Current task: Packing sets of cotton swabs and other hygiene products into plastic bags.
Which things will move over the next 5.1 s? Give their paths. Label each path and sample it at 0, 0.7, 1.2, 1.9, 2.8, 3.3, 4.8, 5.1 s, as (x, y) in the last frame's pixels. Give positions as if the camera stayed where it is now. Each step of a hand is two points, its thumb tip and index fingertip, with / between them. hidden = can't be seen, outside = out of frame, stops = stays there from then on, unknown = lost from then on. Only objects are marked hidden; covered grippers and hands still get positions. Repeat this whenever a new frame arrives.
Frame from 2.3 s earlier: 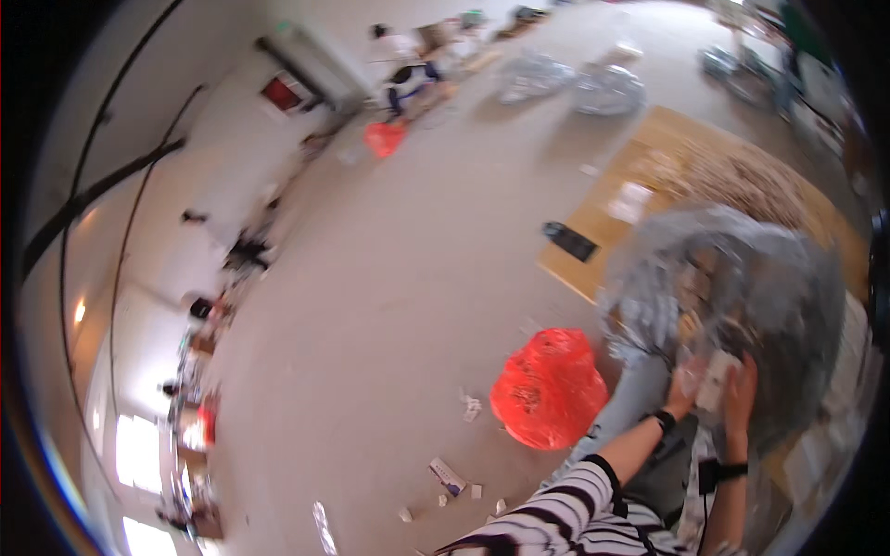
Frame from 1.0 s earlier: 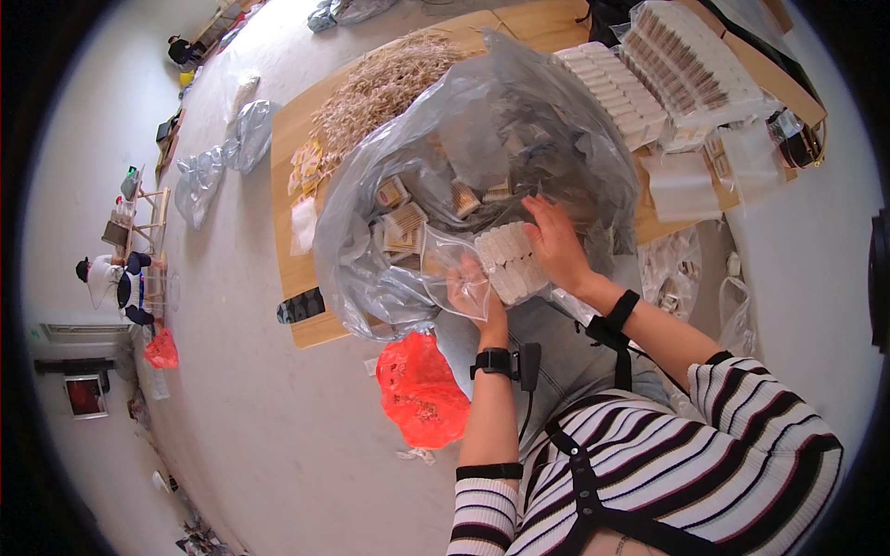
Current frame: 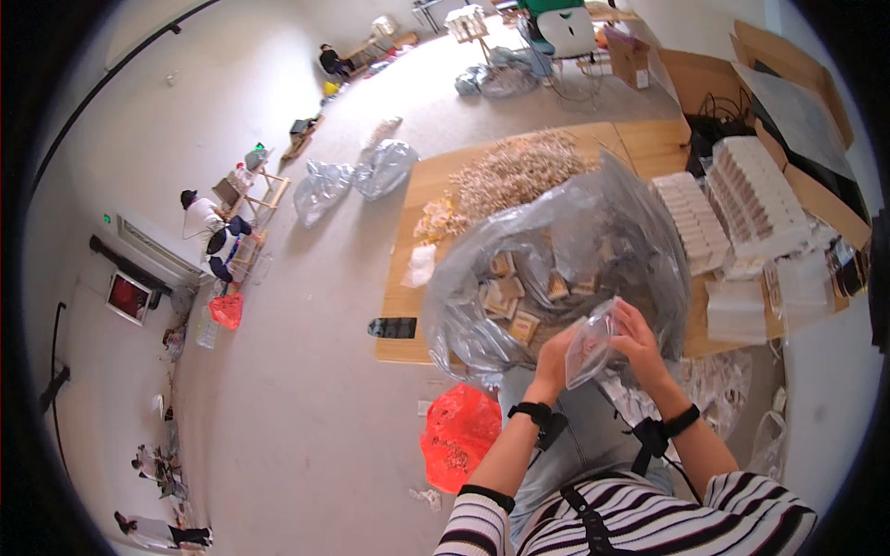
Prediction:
small bunch of cotton swab packets: (558, 288) (558, 288) (558, 288) (559, 276) (568, 287) (657, 293) (615, 367) (583, 364)
left hand: (594, 347)/(589, 329) (547, 345)/(546, 346) (565, 366)/(563, 359) (568, 368)/(566, 362) (573, 366)/(569, 359) (563, 350)/(555, 339) (562, 394)/(554, 374) (566, 375)/(560, 357)
right hand: (613, 337)/(618, 301) (625, 347)/(628, 319) (571, 288)/(574, 267) (556, 276)/(569, 262) (551, 288)/(557, 292) (657, 295)/(644, 298) (610, 386)/(602, 346) (587, 383)/(580, 359)

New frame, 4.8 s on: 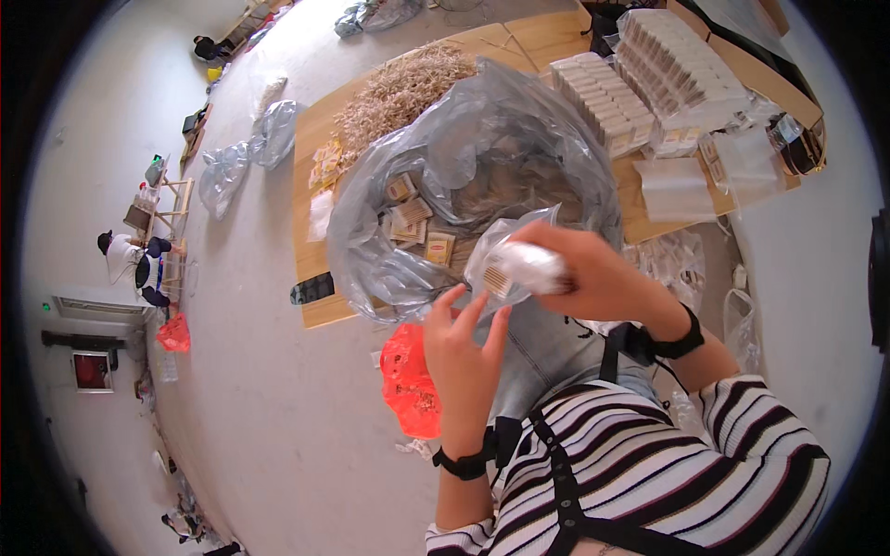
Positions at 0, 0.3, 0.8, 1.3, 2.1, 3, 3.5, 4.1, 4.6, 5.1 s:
small bunch of cotton swab packets: (530, 267) (505, 268) (497, 268) (491, 269) (484, 263) (482, 274) hidden hidden hidden hidden
left hand: (490, 310)/(474, 288) (491, 285)/(479, 267) (494, 289)/(476, 259) (489, 294)/(466, 261) (492, 296)/(467, 260) (486, 300)/(462, 264) (485, 306)/(463, 268) (489, 307)/(468, 269) (499, 303)/(486, 265) (433, 242)/(417, 242)
right hand: (544, 289)/(519, 244) (521, 289)/(507, 264) (479, 271)/(478, 260) (505, 297)/(498, 263) (499, 260)/(494, 250) (495, 282)/(493, 266) (487, 281)/(477, 261) (492, 288)/(479, 270) (489, 282)/(486, 269) (505, 288)/(495, 284)

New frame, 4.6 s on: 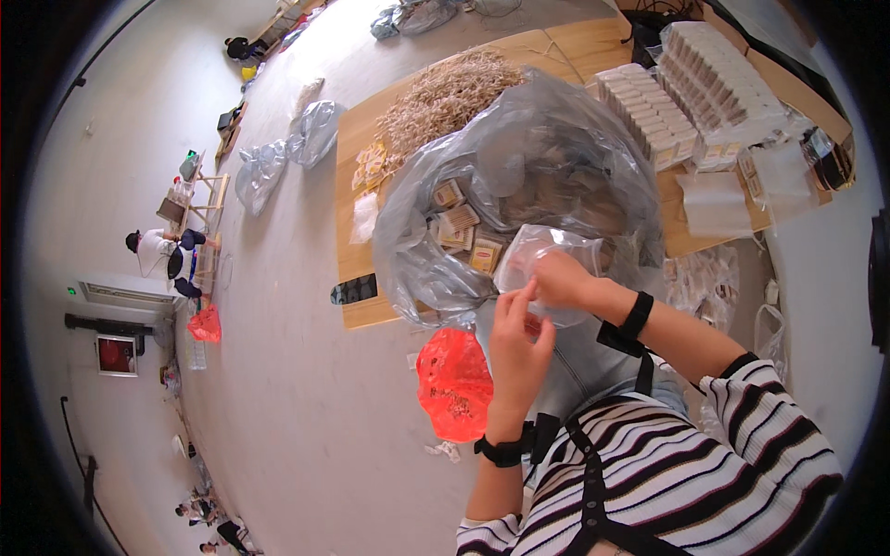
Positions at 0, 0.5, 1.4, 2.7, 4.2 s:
clear zip bag of cotton swab packs: (545, 267) (542, 273) (540, 270) (544, 271) (561, 253)
cotton swab packet with yellow label: (484, 256) (486, 258) (578, 267) hidden hidden
stack of cotton swab packets: (458, 222) (458, 222) (458, 222) (457, 221) (522, 293)
left hand: (547, 318)/(536, 280) (478, 252)/(461, 252) (513, 297)/(493, 288) (459, 220)/(447, 205) (524, 329)/(481, 275)
right hand: (534, 295)/(532, 282) (553, 303)/(543, 298) (597, 276)/(590, 257) (584, 317)/(565, 306) (548, 334)/(549, 262)

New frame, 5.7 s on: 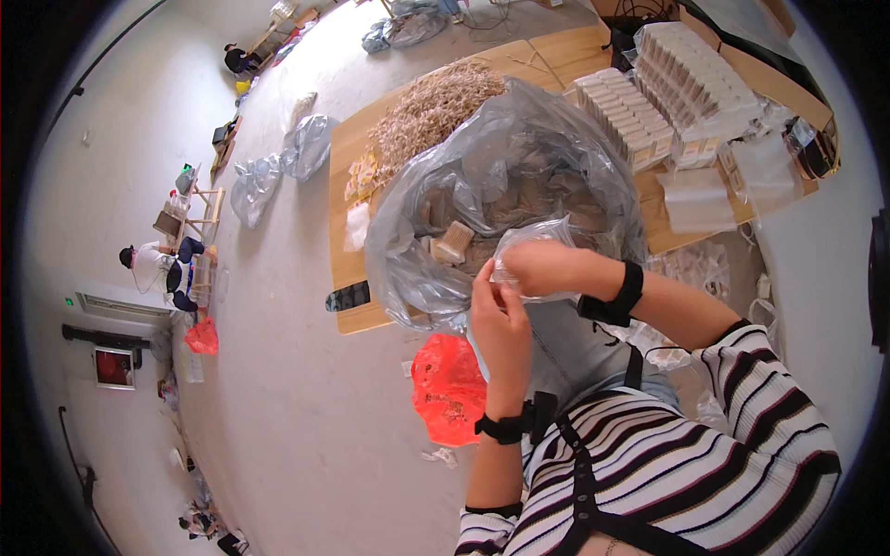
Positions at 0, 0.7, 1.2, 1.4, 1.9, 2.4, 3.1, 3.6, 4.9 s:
pair of cotton swab packets: (453, 240) (453, 240) (453, 240) (453, 240) (453, 240) (453, 240) (460, 242) (446, 255) (515, 316)
left hand: (501, 282)/(491, 262) (503, 289)/(486, 271) (505, 292)/(487, 272) (501, 292)/(482, 273) (504, 291)/(482, 271) (500, 284)/(475, 264) (468, 265)/(440, 247) (458, 272)/(430, 258) (500, 327)/(500, 314)
right hand: (525, 293)/(523, 282) (528, 273)/(529, 262) (524, 269)/(522, 261) (524, 273)/(523, 265) (527, 290)/(523, 277) (522, 285)/(519, 270) (550, 291)/(541, 284) (543, 296)/(532, 287) (533, 344)/(504, 298)

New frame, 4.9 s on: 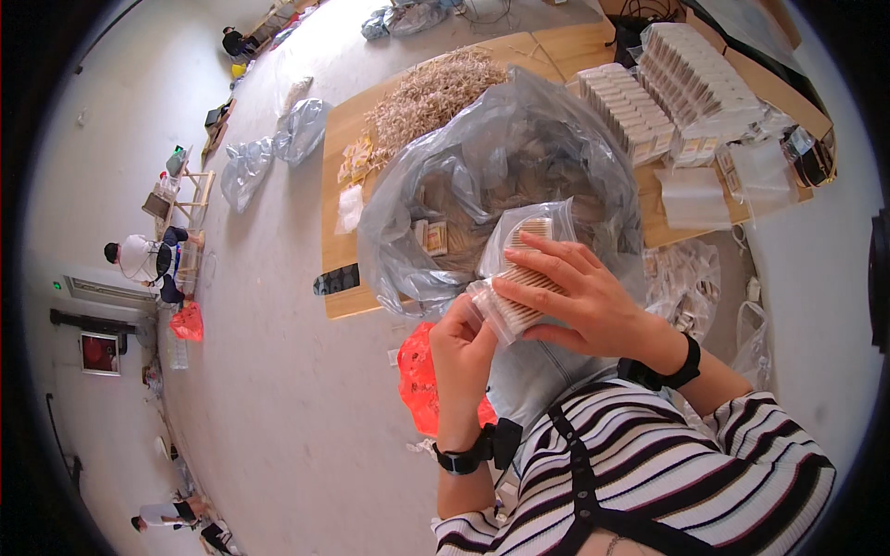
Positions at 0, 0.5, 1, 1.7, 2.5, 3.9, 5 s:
clear zip bag of cotton swab packs: (531, 239) (530, 248) (528, 248) (516, 241) (520, 243) (517, 243) (480, 246)
pair of cotton swab packets: (515, 300) (529, 301) (580, 228) (511, 256) (509, 253) hidden hidden
left hand: (497, 313)/(497, 300) (506, 310)/(506, 288) (516, 270)/(479, 261) (495, 283)/(469, 259) (498, 284)/(472, 261) (499, 282)/(473, 258) (493, 270)/(476, 264)
right hand: (532, 330)/(505, 281) (537, 337)/(510, 291) (586, 261)/(582, 207) (512, 290)/(514, 269) (522, 262)/(512, 240) (520, 263)/(506, 239) (512, 236)/(515, 227)

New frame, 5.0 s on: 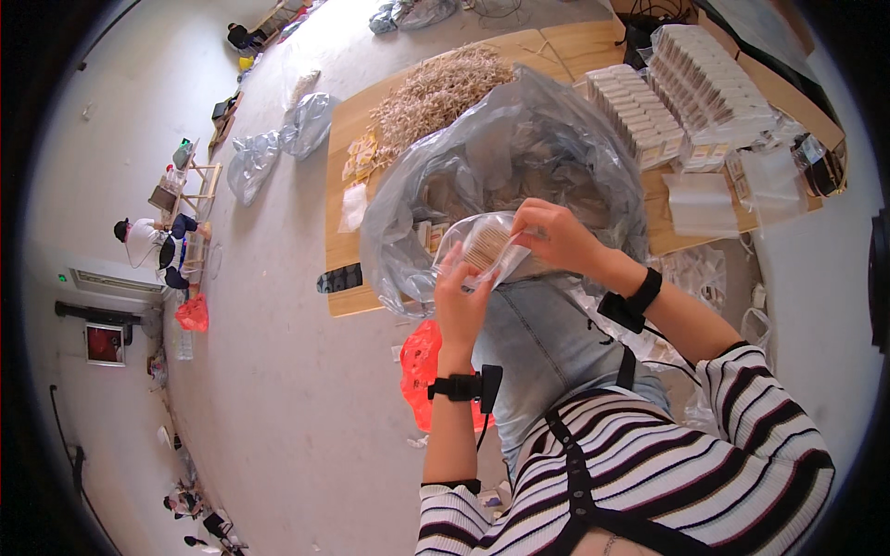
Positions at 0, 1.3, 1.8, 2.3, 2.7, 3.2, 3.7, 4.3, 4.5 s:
clear zip bag of cotton swab packs: (483, 250) (489, 239) (493, 232) (511, 254) (521, 258) (529, 228) (517, 240) stops
left hand: (495, 274)/(478, 268) (501, 274)/(481, 231) (487, 250)/(439, 219) (499, 244)/(496, 230) (484, 243)/(493, 239) (476, 245)/(468, 219) (452, 242)/(410, 232) (434, 233)/(420, 233) (437, 232)/(419, 235)
right hand: (514, 241)/(518, 233) (505, 262)/(494, 224) (507, 226)/(501, 208) (504, 192)/(509, 205) (500, 195)/(503, 207) (538, 188)/(531, 203) (538, 200)/(527, 213) (537, 203)/(529, 221) (541, 206)/(532, 224)

